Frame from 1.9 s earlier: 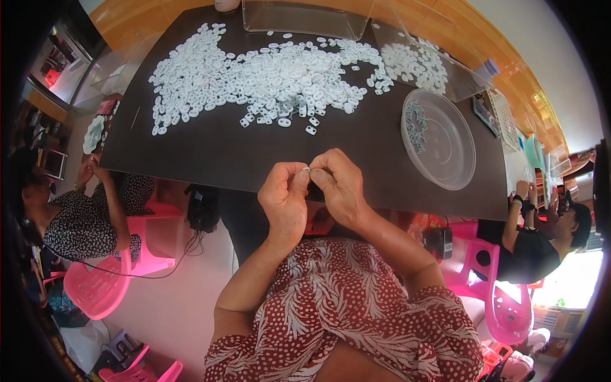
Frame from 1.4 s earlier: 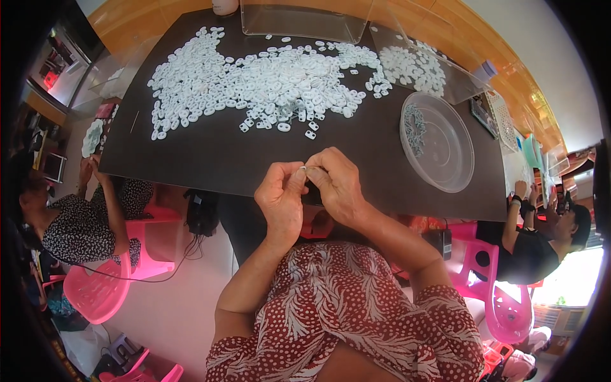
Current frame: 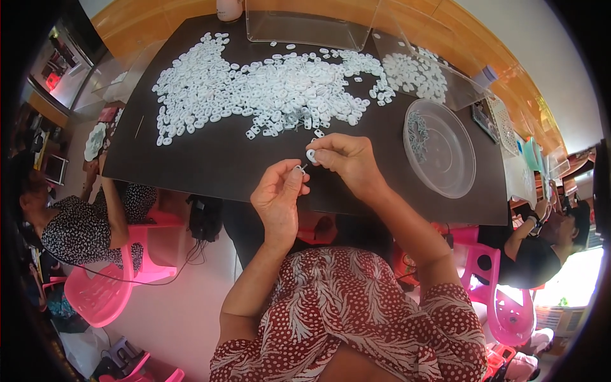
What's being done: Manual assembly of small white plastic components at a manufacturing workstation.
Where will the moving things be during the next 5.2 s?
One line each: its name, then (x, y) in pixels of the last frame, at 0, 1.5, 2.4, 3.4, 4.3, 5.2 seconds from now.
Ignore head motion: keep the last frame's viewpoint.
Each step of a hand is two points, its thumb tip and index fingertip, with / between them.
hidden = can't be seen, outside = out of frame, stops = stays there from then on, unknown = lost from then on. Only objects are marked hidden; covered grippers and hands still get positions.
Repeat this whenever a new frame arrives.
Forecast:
small white plastic buckle insert: (300, 170) (305, 174) (317, 179) (320, 187) (318, 193) hidden
white oval two-hole cover: (311, 155) (309, 169) (318, 172) (321, 180) (319, 189) (346, 164)
left hand: (297, 171)/(297, 161) (307, 173)/(306, 160) (309, 173)/(312, 164) (313, 184)/(314, 171) (310, 191)/(312, 183) (317, 159)/(315, 153)
right hand: (317, 154)/(311, 151) (318, 168)/(314, 164) (323, 182)/(323, 165) (323, 192)/(326, 175) (319, 196)/(324, 182) (353, 166)/(358, 165)

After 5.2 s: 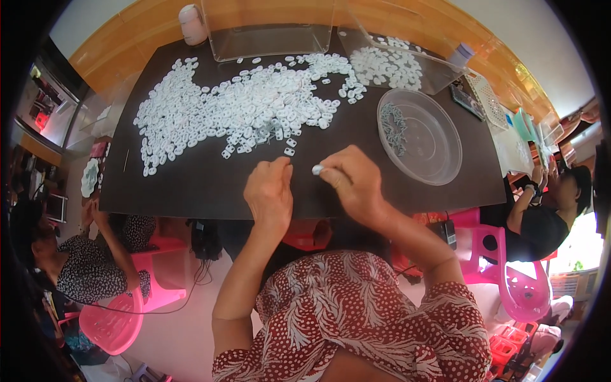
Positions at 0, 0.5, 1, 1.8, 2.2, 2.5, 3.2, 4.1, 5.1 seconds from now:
white oval two-hole cover: (317, 170) (403, 32) hidden hidden hidden hidden hidden hidden hidden
small white plastic buckle insert: (289, 152) hidden hidden (283, 173) (272, 175) (274, 180) (268, 182) (276, 185) (288, 190)
left hand: (291, 169)/(287, 164) (286, 154)/(277, 154) (286, 153)/(278, 152) (282, 175)/(282, 168) (274, 177)/(271, 169) (274, 180)/(272, 176) (267, 182)/(264, 177) (274, 183)/(275, 179) (288, 190)/(285, 186)
right hand: (325, 171)/(328, 169) (406, 31)/(409, 29) (395, 34)/(397, 28) (289, 171)/(289, 176) (286, 160)/(282, 157) (284, 135)/(267, 130) (275, 154)/(273, 150) (292, 182)/(291, 174) (296, 192)/(294, 182)

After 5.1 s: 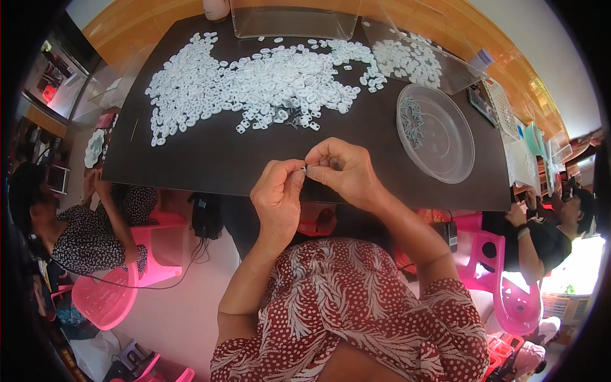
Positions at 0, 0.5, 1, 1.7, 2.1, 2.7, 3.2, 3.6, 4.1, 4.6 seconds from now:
small white plastic buckle insert: (304, 169) (302, 167) (306, 167) (307, 161) (306, 158) (307, 159) (308, 159) (303, 155) (302, 158) (302, 161)
white oval two-hole cover: hidden hidden hidden hidden hidden (337, 117) (340, 111) (328, 130) (312, 150) (307, 155)
small metal pin: (306, 168) (305, 166) (309, 166) (312, 161) (313, 157) (313, 158) (313, 158) (310, 154) (307, 157) hidden
left hand: (303, 169)/(301, 165) (304, 168)/(302, 164) (306, 170)/(305, 164) (307, 161)/(306, 154) (306, 160)/(305, 152) (305, 161)/(304, 151) (306, 160)/(306, 153) (303, 156)/(302, 146) (302, 161)/(301, 150) (301, 161)/(301, 153)
right hand: (311, 172)/(310, 162) (312, 167)/(314, 167) (318, 167)/(317, 168) (324, 155)/(325, 157) (343, 111)/(346, 109) (348, 119)/(349, 115) (344, 115)/(346, 112) (334, 129)/(330, 125) (322, 150)/(316, 144) (314, 156)/(311, 151)

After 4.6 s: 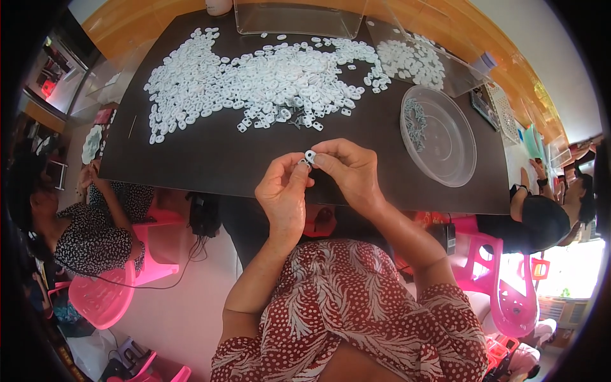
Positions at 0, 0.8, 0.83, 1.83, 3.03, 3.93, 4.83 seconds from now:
small white plastic buckle insert: (305, 162) (309, 168) (309, 168) (318, 172) (316, 182) hidden hidden
white oval two-hole cover: (310, 156) (310, 162) (310, 162) (318, 167) (317, 177) (313, 175) hidden
left hand: (304, 162)/(304, 154) (303, 164)/(303, 152) (303, 164)/(303, 152) (311, 170)/(310, 157) (305, 179)/(308, 167) (300, 177)/(306, 169) (309, 162)/(311, 150)
right hand: (318, 157)/(314, 152) (318, 169)/(316, 160) (318, 171)/(316, 160) (321, 176)/(324, 157) (316, 185)/(321, 168) (313, 181)/(319, 166) (437, 39)/(436, 31)

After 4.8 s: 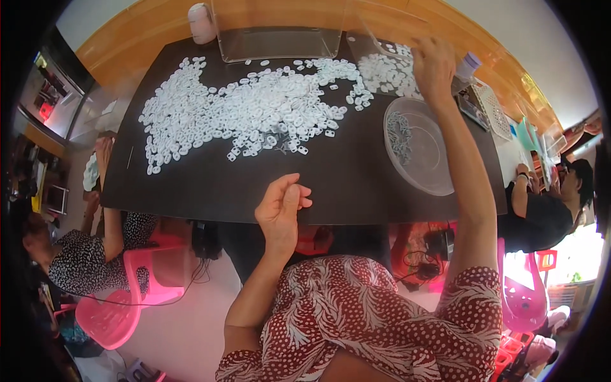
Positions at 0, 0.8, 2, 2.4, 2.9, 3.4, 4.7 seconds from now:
small white plastic buckle insert: (303, 150) hidden hidden hidden (291, 183) (270, 181) hidden
left hand: (295, 186)/(297, 174) (284, 190)/(287, 180) (314, 166)/(313, 162) (301, 179)/(300, 178) (287, 183)/(286, 178) (265, 181)/(267, 178) (275, 158)/(277, 160)
right hand: (413, 49)/(411, 42) (296, 155)/(290, 153) (332, 152)/(330, 148) (309, 174)/(306, 177) (297, 179)/(296, 173) (289, 156)/(290, 153) (283, 159)/(281, 147)

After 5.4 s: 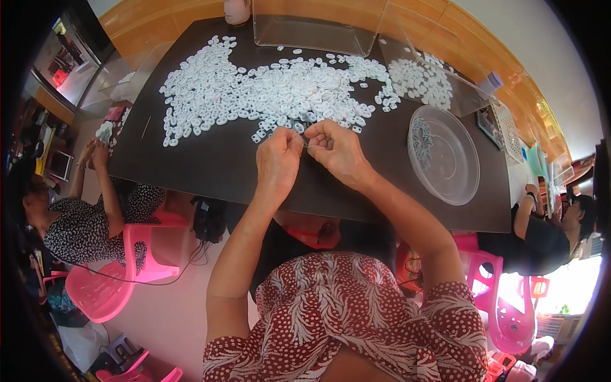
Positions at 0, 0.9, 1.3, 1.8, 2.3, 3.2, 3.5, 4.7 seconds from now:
small white plastic buckle insert: hidden (303, 163) (300, 169) (305, 174) (307, 175) (308, 182) (308, 180) (306, 169)
small metal pin: (305, 145) (306, 164) (306, 171) (310, 174) (310, 176) (310, 180) (311, 177) (313, 168)
left hand: (298, 139)/(296, 141) (301, 159)/(302, 157) (302, 170)/(302, 160) (307, 177)/(305, 166) (307, 178)/(307, 171) (306, 182)/(309, 174) (309, 179)/(310, 171) (307, 170)/(307, 157)
right hand: (313, 148)/(310, 135) (314, 160)/(313, 160) (316, 168)/(314, 169) (318, 172)/(317, 174) (316, 174)/(315, 179) (317, 179)/(316, 183) (317, 177)/(318, 179) (345, 148)/(346, 142)

